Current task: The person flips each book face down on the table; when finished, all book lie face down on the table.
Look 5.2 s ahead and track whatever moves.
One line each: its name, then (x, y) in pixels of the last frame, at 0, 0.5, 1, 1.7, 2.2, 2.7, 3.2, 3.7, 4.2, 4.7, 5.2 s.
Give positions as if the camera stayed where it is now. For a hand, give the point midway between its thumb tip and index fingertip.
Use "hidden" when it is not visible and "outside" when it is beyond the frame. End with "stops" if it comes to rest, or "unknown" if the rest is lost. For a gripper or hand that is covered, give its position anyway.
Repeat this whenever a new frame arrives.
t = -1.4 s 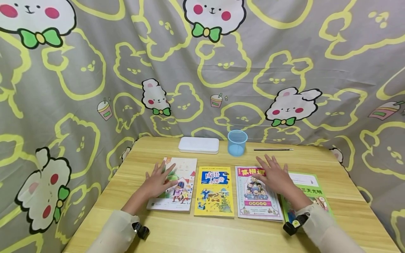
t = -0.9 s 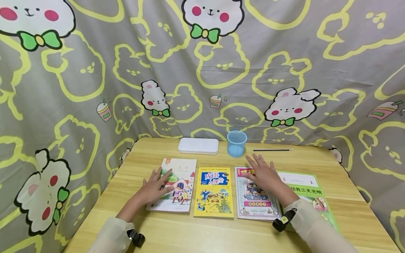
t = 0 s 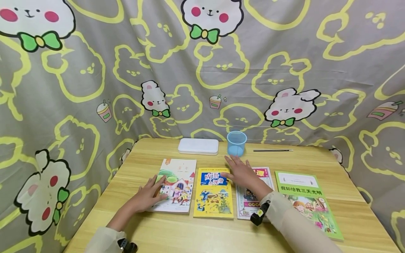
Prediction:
right hand: (223, 166) (215, 166) (205, 165) unknown

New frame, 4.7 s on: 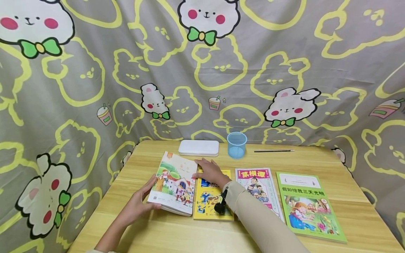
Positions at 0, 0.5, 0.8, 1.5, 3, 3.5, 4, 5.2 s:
white book with illustrated cover: (174, 183) (176, 182) (176, 182) (178, 181) (169, 181) (161, 181) (166, 181) (177, 184)
left hand: (159, 193) (161, 189) (163, 189) (165, 188) (159, 185) (155, 185) (165, 188) (181, 194)
right hand: (193, 168) (193, 168) (193, 168) (179, 160) (169, 150) (167, 150) (173, 152) (187, 158)

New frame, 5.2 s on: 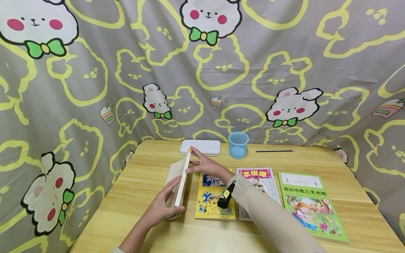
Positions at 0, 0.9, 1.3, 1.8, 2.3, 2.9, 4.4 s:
white book with illustrated cover: (179, 183) (173, 187) stops
left hand: (183, 193) (186, 200) (187, 201) (188, 203) (185, 205) (183, 208) unknown
right hand: (188, 158) (190, 166) (191, 168) (193, 170) (194, 171) (194, 172) (215, 172)

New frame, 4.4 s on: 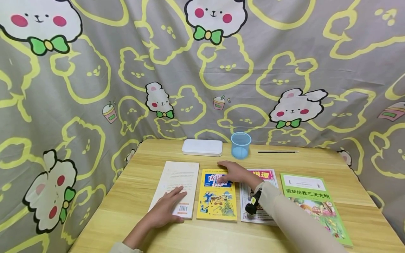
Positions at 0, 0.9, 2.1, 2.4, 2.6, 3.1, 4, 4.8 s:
right hand: (217, 172) (229, 175) unknown

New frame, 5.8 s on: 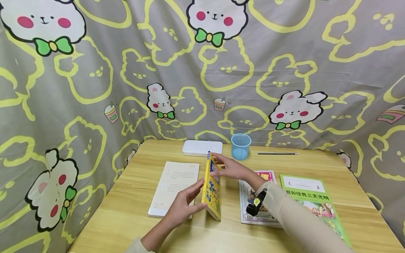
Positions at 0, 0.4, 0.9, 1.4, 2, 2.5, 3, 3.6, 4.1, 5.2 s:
yellow book: (212, 186) (206, 185) (209, 185) (212, 185) (215, 187) (215, 189) (216, 192) stops
left hand: (206, 193) (206, 193) (210, 195) (216, 195) (222, 201) (222, 204) (224, 207) (223, 210) unknown
right hand: (211, 163) (209, 163) (212, 162) (216, 161) (222, 164) (225, 166) (230, 171) (233, 176) (234, 179) (239, 179)

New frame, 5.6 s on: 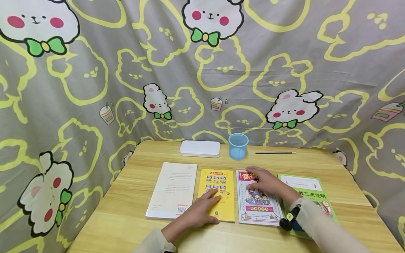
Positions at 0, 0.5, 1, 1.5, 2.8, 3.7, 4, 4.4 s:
right hand: (247, 178) (258, 178) (267, 178) stops

